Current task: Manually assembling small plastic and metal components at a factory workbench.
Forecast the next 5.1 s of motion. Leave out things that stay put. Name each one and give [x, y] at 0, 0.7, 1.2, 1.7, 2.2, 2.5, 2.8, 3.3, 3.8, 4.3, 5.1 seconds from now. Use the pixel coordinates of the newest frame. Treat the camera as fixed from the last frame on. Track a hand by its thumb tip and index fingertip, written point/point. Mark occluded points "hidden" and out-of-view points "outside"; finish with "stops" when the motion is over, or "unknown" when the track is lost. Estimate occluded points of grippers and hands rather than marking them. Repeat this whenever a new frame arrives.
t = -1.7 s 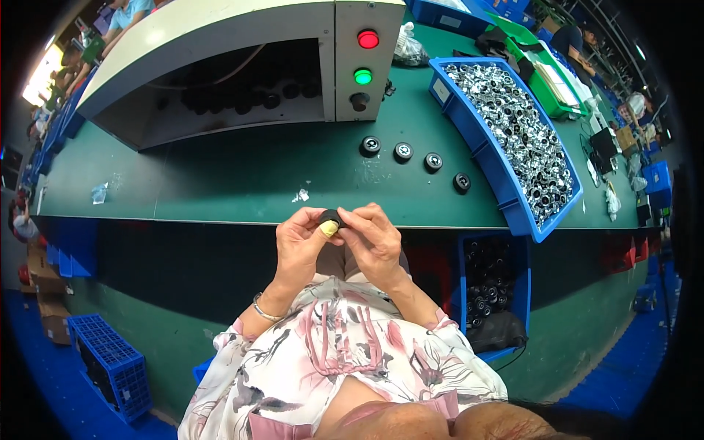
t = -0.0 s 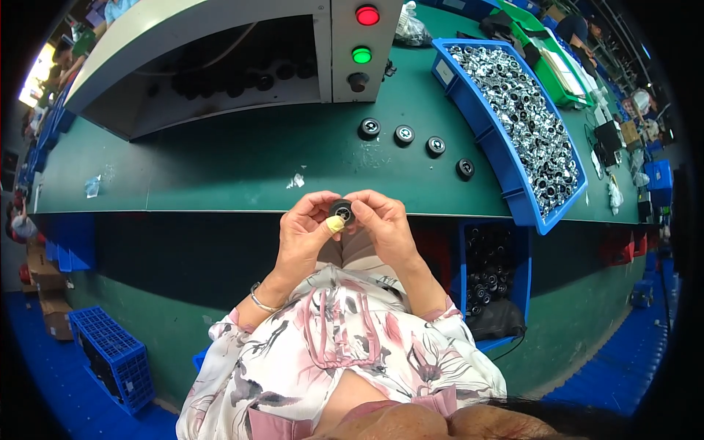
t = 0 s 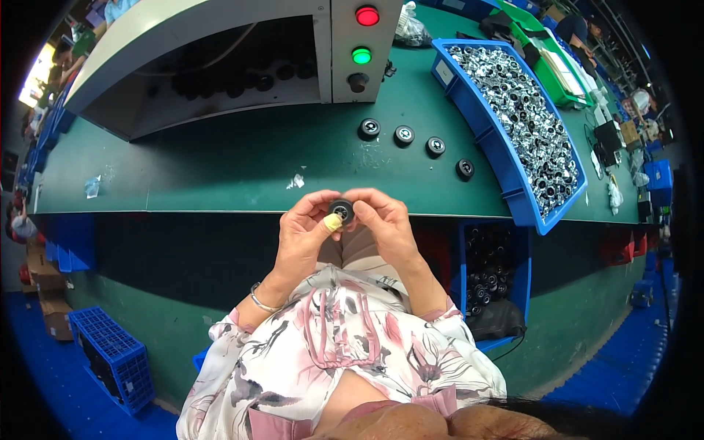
black toy wheel with chrome hub: [341, 212] [349, 211] [347, 214] [348, 216] [356, 221] [355, 217] [387, 207] [382, 218] [369, 216] [365, 212] [357, 206]
left hand: [338, 216]/[336, 198] [337, 211]/[358, 207] [330, 206]/[351, 208] [335, 211]/[350, 210] [339, 213]/[360, 216] [343, 215]/[364, 217] [362, 223]/[365, 203] [383, 233]/[383, 200] [377, 228]/[376, 200] [368, 223]/[367, 193] [341, 201]/[363, 201]
right hand: [354, 209]/[345, 201] [347, 226]/[353, 197] [344, 230]/[351, 200] [345, 230]/[351, 202] [357, 230]/[359, 203] [357, 227]/[359, 200] [378, 219]/[380, 195] [404, 207]/[370, 201] [391, 207]/[365, 204] [386, 199]/[358, 204] [354, 220]/[360, 190]

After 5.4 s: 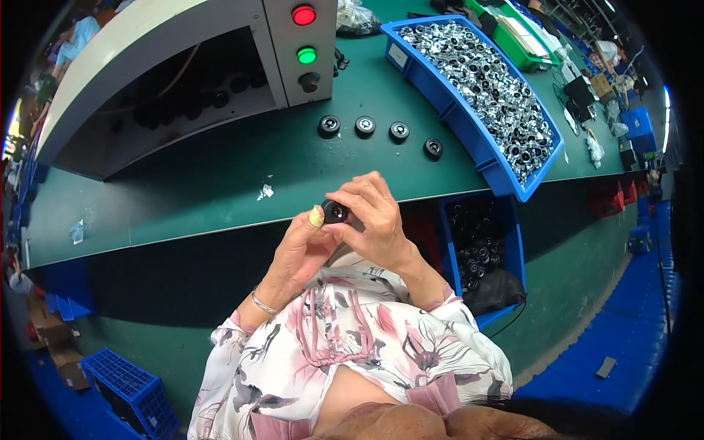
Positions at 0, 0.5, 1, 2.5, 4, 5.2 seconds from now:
black toy wheel with chrome hub: [334, 211] [337, 216] [348, 220] [330, 201] [325, 253] [383, 198]
left hand: [315, 208]/[338, 205] [322, 213]/[345, 211] [350, 227]/[349, 211] [326, 202]/[335, 192] [315, 249]/[323, 247] [286, 222]/[293, 217]
right hand: [333, 225]/[336, 196] [339, 228]/[339, 201] [353, 224]/[354, 209] [346, 187]/[338, 186] [322, 262]/[319, 236] [395, 196]/[376, 179]

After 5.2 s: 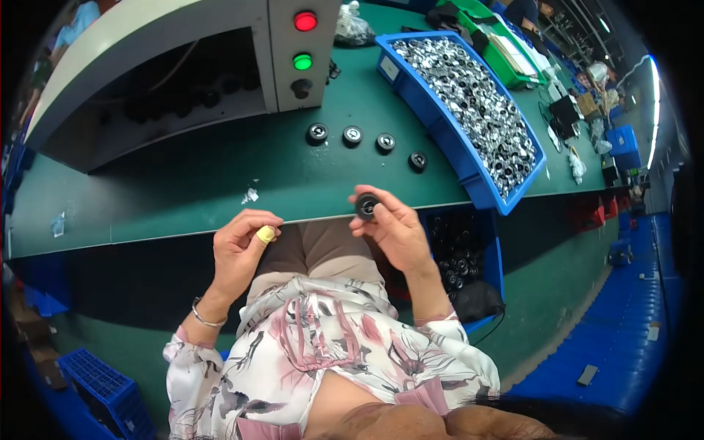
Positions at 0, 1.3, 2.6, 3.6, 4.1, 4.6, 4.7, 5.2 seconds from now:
black toy wheel with chrome hub: [367, 206] [339, 202] [381, 173] stops
black toy wheel with chrome hub: hidden hidden [222, 107] [309, 203] [312, 210] [310, 204] [312, 207] [315, 208]
left hand: [270, 227]/[277, 221] [336, 203]/[340, 192] [223, 119]/[220, 97] [304, 210]/[314, 193] [301, 207]/[322, 205] [308, 209]/[313, 199] [307, 209]/[315, 197] [295, 203]/[318, 200]
right hand: [380, 204]/[361, 188] [350, 208]/[343, 187] [376, 186]/[383, 165] [310, 220]/[308, 186] [323, 206]/[312, 196] [310, 222]/[311, 186] [310, 223]/[311, 186] [310, 226]/[312, 192]

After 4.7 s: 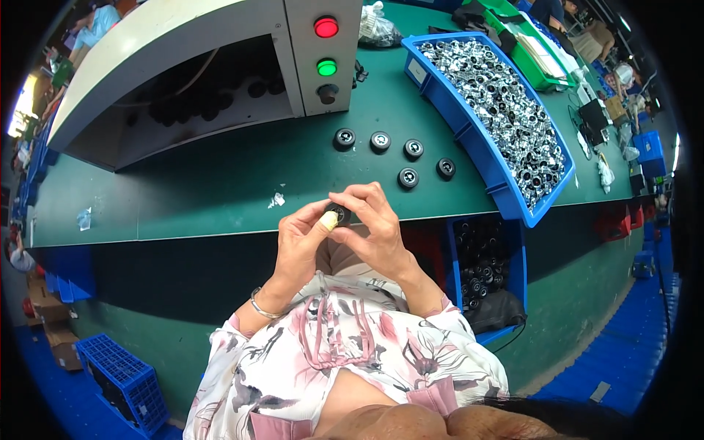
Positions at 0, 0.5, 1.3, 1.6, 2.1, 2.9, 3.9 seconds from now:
black toy wheel with chrome hub: [338, 214] [341, 216] [349, 214] [347, 212] [346, 214] [347, 213] [355, 220]
left hand: [332, 217]/[341, 204] [321, 211]/[343, 208] [344, 221]/[355, 204] [349, 227]/[346, 199] [349, 226]/[345, 198] [338, 216]/[346, 198] [341, 216]/[360, 212]
right hand: [335, 230]/[336, 195] [335, 234]/[338, 200] [350, 232]/[351, 200] [366, 218]/[359, 196] [359, 215]/[353, 197] [353, 228]/[354, 193] [352, 235]/[357, 205]

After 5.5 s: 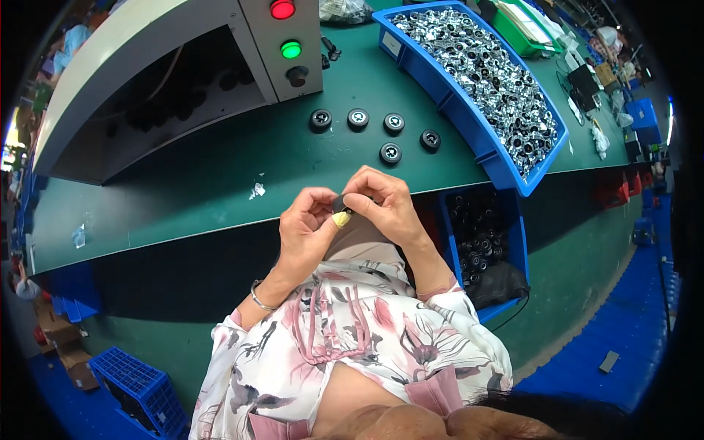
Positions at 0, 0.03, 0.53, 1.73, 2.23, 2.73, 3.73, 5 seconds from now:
black toy wheel with chrome hub: [344, 206] [345, 205] [348, 176] [356, 156] [349, 159] [345, 159] [368, 132] [368, 132]
chrome wheel hub: hidden hidden hidden hidden hidden hidden [493, 112] [326, 166]
left hand: [344, 217]/[339, 196] [344, 216]/[338, 193] [349, 187]/[346, 156] [352, 173]/[354, 145] [343, 166]/[342, 142] [339, 168]/[341, 148] [326, 151]/[327, 126] [300, 215]/[305, 210]
right hand: [349, 199]/[347, 200] [348, 197]/[347, 199] [360, 191]/[354, 173] [431, 149]/[421, 139] [380, 147]/[380, 141] [360, 146]/[360, 145] [496, 113]/[499, 106] [310, 220]/[319, 211]

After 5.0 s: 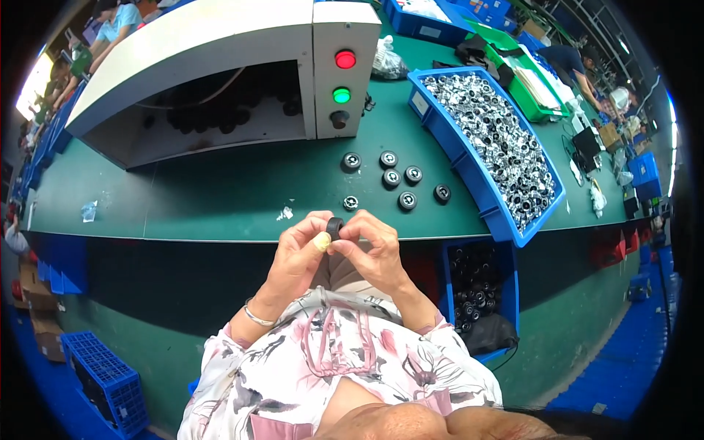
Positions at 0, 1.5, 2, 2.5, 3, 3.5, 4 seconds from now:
black rubber toy tire: [336, 228] [335, 268] [339, 262] [335, 262] stops
left hand: [329, 238]/[333, 235] [328, 276]/[331, 270] [337, 269]/[337, 266] [330, 264]/[335, 259] [333, 266]/[334, 254] [334, 267]/[336, 254] [328, 262]/[331, 252]
right hand: [335, 245]/[344, 238] [345, 275]/[344, 268] [345, 264]/[339, 266] [339, 270]/[337, 267] [337, 274]/[336, 271] [336, 274]/[336, 274] [337, 269]/[335, 271]

